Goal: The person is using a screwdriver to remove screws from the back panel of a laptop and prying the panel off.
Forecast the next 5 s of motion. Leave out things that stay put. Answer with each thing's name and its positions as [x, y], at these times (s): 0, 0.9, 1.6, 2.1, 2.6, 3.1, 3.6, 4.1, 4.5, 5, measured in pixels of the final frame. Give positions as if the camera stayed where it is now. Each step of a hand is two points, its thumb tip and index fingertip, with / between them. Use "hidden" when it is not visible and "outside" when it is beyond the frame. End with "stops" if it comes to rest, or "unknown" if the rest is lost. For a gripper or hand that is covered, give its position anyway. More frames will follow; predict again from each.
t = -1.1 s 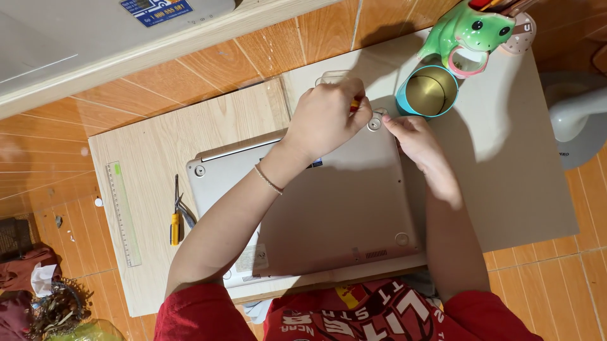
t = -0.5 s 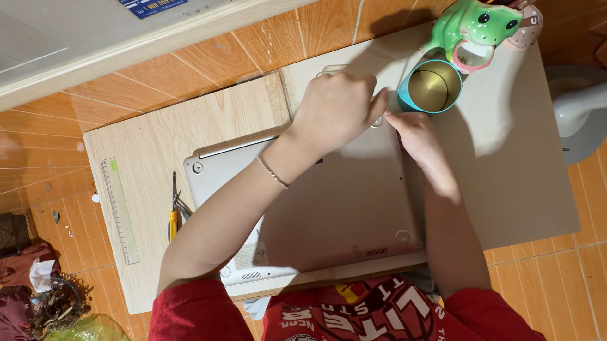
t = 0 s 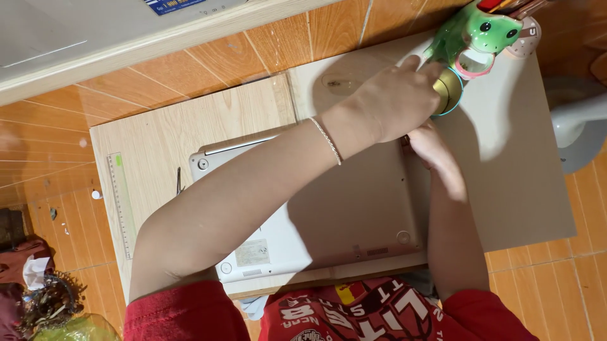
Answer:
silver laptop: [307, 200] [307, 200] [307, 200] [307, 200] [307, 200] [307, 200] [308, 199] [306, 216] [299, 228] [312, 214]
yellow-handled screwdriver: hidden hidden hidden hidden hidden hidden [341, 112] [244, 182] [310, 143] [308, 156]
left hand: [413, 107]/[414, 99] [417, 103]/[432, 77] [412, 95]/[415, 80] [413, 110]/[407, 104] [396, 119]/[404, 116] [400, 96]/[404, 91] [330, 132]/[336, 116] [241, 180]/[240, 166] [318, 154]/[290, 157] [321, 173]/[297, 164]
right hand: [399, 116]/[396, 109] [397, 119]/[390, 114] [397, 118]/[388, 122] [400, 116]/[391, 116] [398, 119]/[389, 122] [398, 119]/[390, 126] [394, 115]/[392, 131] [375, 134]/[380, 137] [396, 151]/[401, 152] [412, 254]/[408, 239]

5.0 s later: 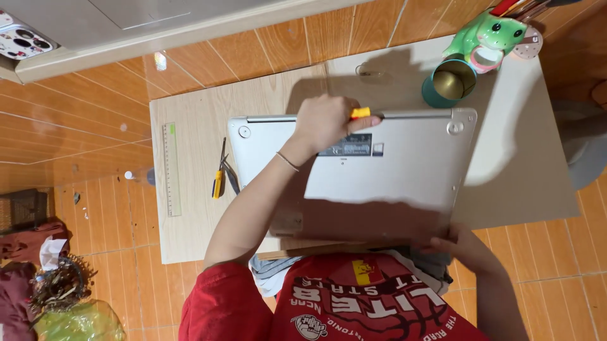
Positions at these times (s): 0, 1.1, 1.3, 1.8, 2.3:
silver laptop: [355, 176] [329, 186] [331, 200] [333, 210] [332, 210]
yellow-handled screwdriver: [365, 113] [258, 205] [262, 199] [259, 169] [320, 100]
left hand: [379, 125]/[350, 124] [268, 204]/[275, 218] [270, 199]/[272, 211] [266, 174]/[258, 163] [322, 104]/[306, 114]
right hand: [435, 235]/[429, 224] [390, 147]/[397, 159] [386, 163]/[394, 177] [388, 182]/[398, 189] [399, 149]/[404, 165]

